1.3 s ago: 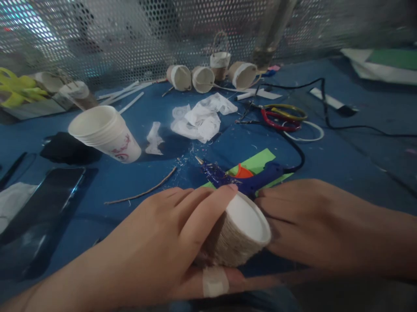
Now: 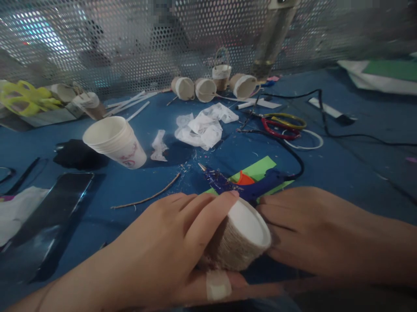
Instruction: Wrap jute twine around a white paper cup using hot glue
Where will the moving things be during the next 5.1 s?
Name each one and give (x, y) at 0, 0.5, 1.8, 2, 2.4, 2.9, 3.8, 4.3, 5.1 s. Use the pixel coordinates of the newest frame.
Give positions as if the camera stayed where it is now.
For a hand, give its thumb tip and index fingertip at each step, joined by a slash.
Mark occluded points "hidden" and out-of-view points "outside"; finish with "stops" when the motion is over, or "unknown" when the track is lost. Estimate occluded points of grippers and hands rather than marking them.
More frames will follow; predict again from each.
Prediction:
left hand: (247, 273)/(234, 198) (245, 279)/(233, 200) (250, 277)/(234, 198) (253, 284)/(234, 199) (255, 277)/(235, 198) (252, 283)/(234, 200) (255, 277)/(235, 200) (251, 279)/(233, 202) (252, 280)/(234, 201)

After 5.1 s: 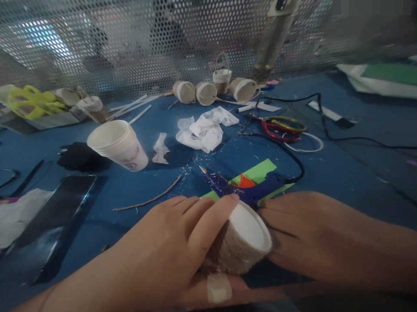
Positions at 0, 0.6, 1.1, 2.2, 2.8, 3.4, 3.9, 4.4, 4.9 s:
right hand: (261, 235)/(270, 251) (263, 239)/(270, 253) (262, 239)/(269, 250) (261, 234)/(267, 250) (266, 238)/(272, 255) (263, 234)/(275, 255) (262, 236)/(284, 260) (263, 237)/(282, 258) (269, 247)/(281, 255)

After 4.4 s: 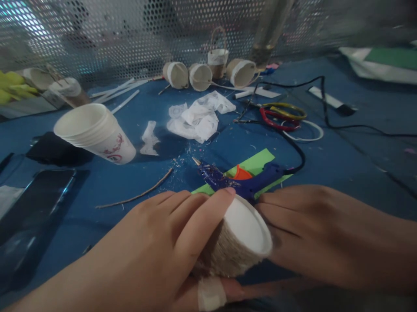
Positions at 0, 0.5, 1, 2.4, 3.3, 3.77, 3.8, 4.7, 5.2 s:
left hand: (250, 285)/(232, 199) (254, 284)/(228, 200) (256, 286)/(229, 198) (241, 273)/(229, 195) (242, 275)/(228, 194) (240, 277)/(227, 196) (241, 276)/(228, 196) (249, 281)/(227, 195) (246, 279)/(228, 196)
right hand: (260, 234)/(279, 254) (269, 250)/(278, 252) (262, 242)/(273, 250) (261, 229)/(277, 251) (263, 227)/(280, 252) (263, 228)/(282, 252) (263, 228)/(282, 252) (262, 236)/(279, 250) (258, 231)/(279, 251)

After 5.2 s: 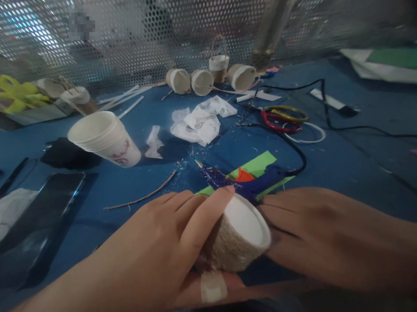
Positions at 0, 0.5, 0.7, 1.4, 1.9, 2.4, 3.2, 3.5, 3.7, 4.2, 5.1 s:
twine-wrapped white paper cup: (235, 235) (236, 235) (236, 235) (235, 235) (234, 234) (232, 234) (223, 229) (227, 227) (224, 222) (205, 218) (182, 195)
long jute twine strand: hidden hidden hidden hidden hidden hidden hidden (264, 238) (258, 235) (245, 236) (230, 216)
left hand: (249, 277)/(230, 197) (246, 277)/(230, 194) (249, 281)/(231, 195) (249, 280)/(229, 195) (237, 272)/(229, 194) (244, 282)/(228, 196) (226, 250)/(224, 182) (228, 228)/(219, 175) (231, 214)/(213, 170) (219, 203)/(202, 167) (184, 170)/(180, 155)
right hand: (260, 231)/(282, 252) (261, 233)/(286, 253) (263, 229)/(280, 251) (263, 225)/(281, 250) (271, 231)/(287, 254) (268, 229)/(281, 250) (267, 241)/(270, 243) (282, 243)/(273, 255) (287, 255)/(275, 265) (270, 267)/(260, 262) (260, 236)/(250, 223)

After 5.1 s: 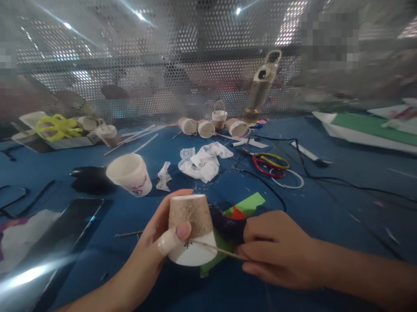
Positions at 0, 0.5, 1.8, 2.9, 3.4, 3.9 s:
twine-wrapped white paper cup: (192, 230) (191, 232) (185, 237) (197, 242) (190, 229) (189, 230)
blue hot glue gun: (236, 227) (236, 227) (236, 227) (253, 211) (280, 211) (289, 249)
long jute twine strand: (227, 252) (238, 279) (213, 285) (222, 283) (219, 271) (220, 284)
left hand: (197, 213)/(190, 194) (189, 227)/(187, 195) (184, 221)/(185, 199) (199, 226)/(195, 205) (188, 211)/(199, 207) (181, 206)/(204, 213)
right hand: (248, 271)/(243, 261) (231, 239)/(235, 218) (243, 276)/(229, 213) (252, 211)/(237, 201) (253, 215)/(257, 213) (256, 242)/(273, 251)

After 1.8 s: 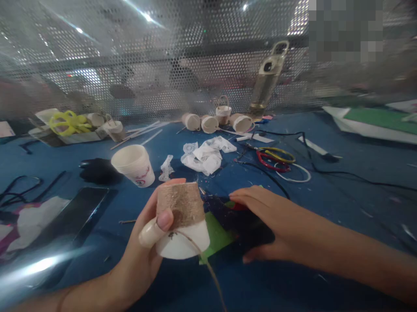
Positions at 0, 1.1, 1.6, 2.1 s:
twine-wrapped white paper cup: (182, 219) (194, 226) (188, 213) (187, 213)
blue hot glue gun: (242, 222) (252, 198) (277, 190) (286, 230)
long jute twine strand: (208, 263) (218, 264) (215, 252) (215, 264)
left hand: (180, 201)/(183, 185) (196, 208)/(194, 193) (185, 194)/(198, 195) (179, 189)/(202, 199)
right hand: (241, 264)/(229, 203) (252, 200)/(237, 191) (251, 200)/(256, 199) (255, 229)/(272, 237)

